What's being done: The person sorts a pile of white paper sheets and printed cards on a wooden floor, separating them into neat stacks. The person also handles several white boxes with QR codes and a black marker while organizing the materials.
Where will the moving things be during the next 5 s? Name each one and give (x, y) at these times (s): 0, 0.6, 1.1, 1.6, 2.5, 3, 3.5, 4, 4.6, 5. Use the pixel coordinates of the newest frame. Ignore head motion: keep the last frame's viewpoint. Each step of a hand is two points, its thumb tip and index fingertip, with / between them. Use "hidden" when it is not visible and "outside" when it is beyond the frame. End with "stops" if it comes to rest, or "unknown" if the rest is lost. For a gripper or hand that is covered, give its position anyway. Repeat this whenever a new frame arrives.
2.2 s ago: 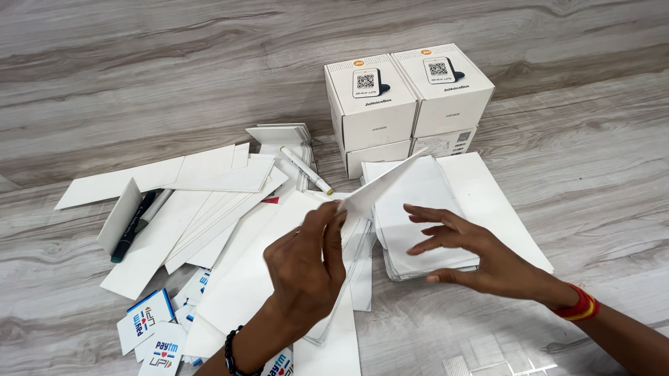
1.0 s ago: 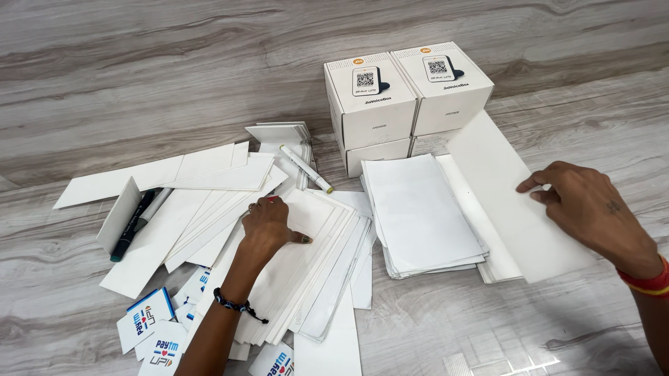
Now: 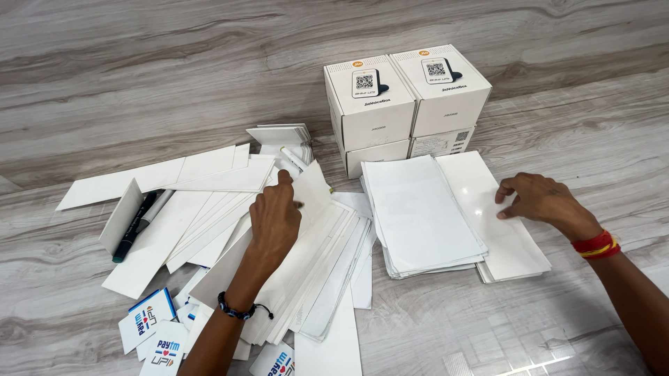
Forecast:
long white card: (280, 238) (297, 195) (369, 216) (390, 229) (517, 195) (505, 207) (490, 207) (490, 207) (490, 207) hidden
long white card: hidden hidden hidden hidden (315, 247) (311, 249) (311, 253) (369, 215) (411, 208) (493, 186)
left hand: (286, 203)/(284, 181) (294, 177)/(292, 163) (336, 190)/(331, 174) (359, 201)/(354, 185) (337, 247)/(316, 195) (332, 256)/(315, 208) (322, 226)/(325, 209) (347, 205)/(349, 200) (362, 221)/(355, 199) (298, 239)/(290, 218)
right hand: (499, 217)/(504, 204) (466, 205)/(468, 200) (448, 288)/(422, 260) (441, 267)/(447, 247) (522, 167)/(522, 142) (511, 187)/(512, 168) (493, 194)/(502, 178) (446, 234)/(436, 232) (459, 229)/(447, 217) (523, 186)/(515, 157)

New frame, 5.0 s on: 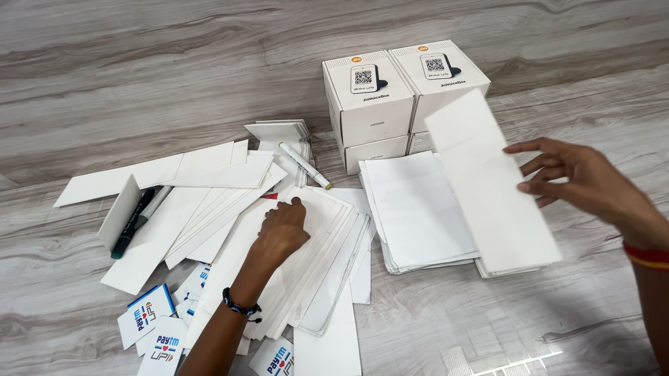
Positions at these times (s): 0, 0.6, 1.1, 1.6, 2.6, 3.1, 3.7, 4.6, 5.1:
long white card: (491, 183) (508, 205) (492, 206) (492, 206) (492, 206) hidden hidden hidden hidden
long white card: hidden (267, 258) (269, 237) (314, 236) (478, 159) (512, 199) (497, 213) (501, 224) (501, 224)
long white card: hidden hidden hidden hidden (286, 260) (286, 260) (283, 243) (380, 212) (463, 198)
left hand: (298, 236)/(289, 216) (318, 246)/(303, 190) (302, 220)/(305, 191) (330, 209)/(332, 181) (318, 232)/(281, 199) (307, 244)/(281, 217) (290, 213)/(270, 193) (350, 189)/(347, 169) (315, 223)/(292, 182)
right hand: (522, 183)/(514, 154) (527, 204)/(518, 176) (510, 207)/(508, 187) (441, 243)/(428, 225) (530, 183)/(517, 179) (537, 204)/(529, 189) (516, 231)/(511, 211) (430, 274)/(406, 239) (487, 196)/(480, 183)

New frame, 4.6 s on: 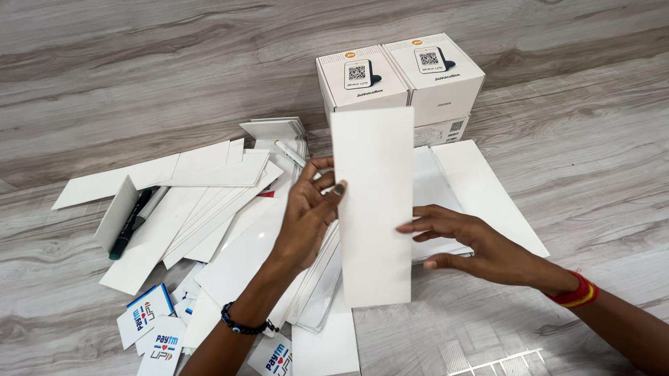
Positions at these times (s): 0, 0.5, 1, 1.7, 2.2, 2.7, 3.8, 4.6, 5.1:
long white card: (374, 207) (458, 191) (521, 192) (491, 203) (480, 191) (480, 191) hidden hidden hidden
long white card: hidden (286, 261) (283, 255) (289, 216) (374, 213) (401, 220) (497, 202) (479, 192) hidden
long white card: hidden hidden hidden hidden hidden hidden (287, 260) (390, 205) (473, 174)
left hand: (345, 185)/(341, 165) (312, 220)/(288, 179) (295, 237)/(269, 204) (283, 188)/(281, 176) (351, 195)/(342, 190) (375, 216)/(363, 195) (305, 231)/(278, 214) (360, 174)/(357, 166) (334, 220)/(307, 184)
right hand: (426, 268)/(402, 233) (482, 189)/(475, 176) (526, 173)/(520, 164) (499, 198)/(501, 187) (447, 246)/(430, 226) (435, 232)/(429, 227) (510, 188)/(519, 181) (423, 219)/(425, 181) (498, 184)/(498, 158)

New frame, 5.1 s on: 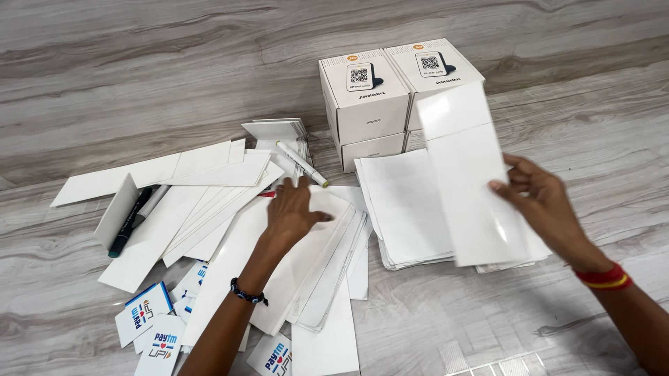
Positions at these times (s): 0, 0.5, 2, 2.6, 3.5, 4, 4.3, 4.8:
long white card: (473, 175) (504, 198) (484, 211) (484, 211) hidden hidden hidden hidden
long white card: (291, 261) (291, 261) (407, 242) (505, 165) (493, 204) (503, 181) (503, 181) hidden
long white card: hidden hidden hidden (290, 257) (300, 228) (399, 228) (454, 211) (499, 205)
left hand: (333, 221)/(306, 184) (313, 234)/(285, 208) (373, 203)/(369, 192) (315, 238)/(285, 203) (300, 187)/(296, 176) (369, 202)/(362, 187) (353, 229)/(334, 191) (314, 239)/(287, 209)
right hand: (496, 186)/(496, 161) (519, 189)/(523, 176) (446, 264)/(451, 247) (541, 172)/(536, 159) (500, 205)/(507, 193) (442, 268)/(429, 247) (493, 212)/(478, 204) (525, 204)/(519, 193)

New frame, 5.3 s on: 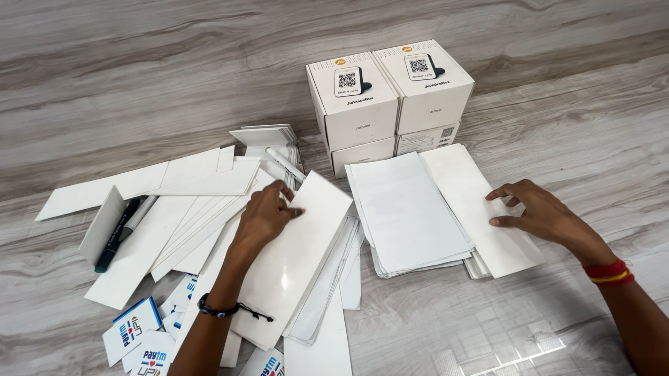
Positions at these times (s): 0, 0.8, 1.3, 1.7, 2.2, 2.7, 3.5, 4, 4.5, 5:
long white card: (481, 210) (463, 185) (463, 185) hidden hidden hidden hidden hidden hidden hidden
long white card: (292, 261) (432, 223) (517, 203) (486, 208) (484, 209) hidden hidden hidden hidden hidden
long white card: hidden hidden (284, 269) (275, 264) (313, 236) (465, 182) (480, 206) (474, 199) (479, 202) (473, 204)
stack of wide white paper sheets: (407, 213) (407, 213) (407, 213) (407, 213) (407, 213) (407, 213) (407, 213) (407, 213) (407, 213) (422, 206)
left hand: (303, 211)/(290, 201) (359, 220)/(340, 197) (314, 247)/(280, 208) (305, 235)/(269, 201) (311, 185)/(301, 169) (422, 146)/(412, 132) (455, 227)/(432, 188) (452, 222)/(433, 189) (384, 172)/(349, 149) (379, 187)/(348, 178)
right hand: (491, 223)/(494, 200) (470, 228)/(458, 220) (534, 197)/(529, 176) (505, 212)/(506, 193) (496, 208)/(501, 193) (490, 200)/(494, 153) (493, 228)/(508, 191) (498, 282)/(456, 206) (493, 194)/(500, 154) (478, 181)/(478, 166)

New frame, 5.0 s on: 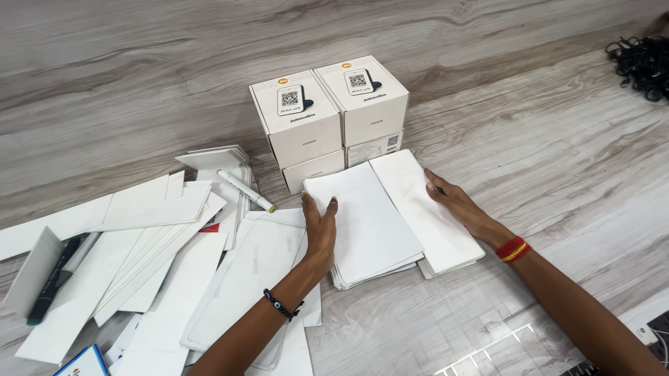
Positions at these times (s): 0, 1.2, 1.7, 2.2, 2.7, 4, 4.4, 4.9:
narrow white paper sheet: (246, 282) (246, 282) (251, 290) (247, 272) (319, 265) (358, 230) (356, 230) hidden
wide white paper sheet: hidden hidden hidden hidden (246, 329) (256, 296) (233, 228) (328, 240)
stack of wide white paper sheets: (362, 223) (326, 258) (326, 258) (326, 258) (326, 258) (326, 258) (326, 258) hidden
left hand: (335, 202)/(305, 195) (265, 284)/(231, 247) (257, 266)/(233, 246) (246, 237)/(232, 230) (291, 241)/(297, 227) (222, 262)/(216, 233) (197, 228)/(198, 220) (286, 239)/(285, 227)
right hand: (426, 188)/(427, 172) (374, 290)/(360, 271) (366, 329)/(351, 317) (349, 342)/(328, 334) (350, 313)/(332, 305) (375, 296)/(369, 260) (368, 296)/(355, 251) (368, 284)/(341, 268)

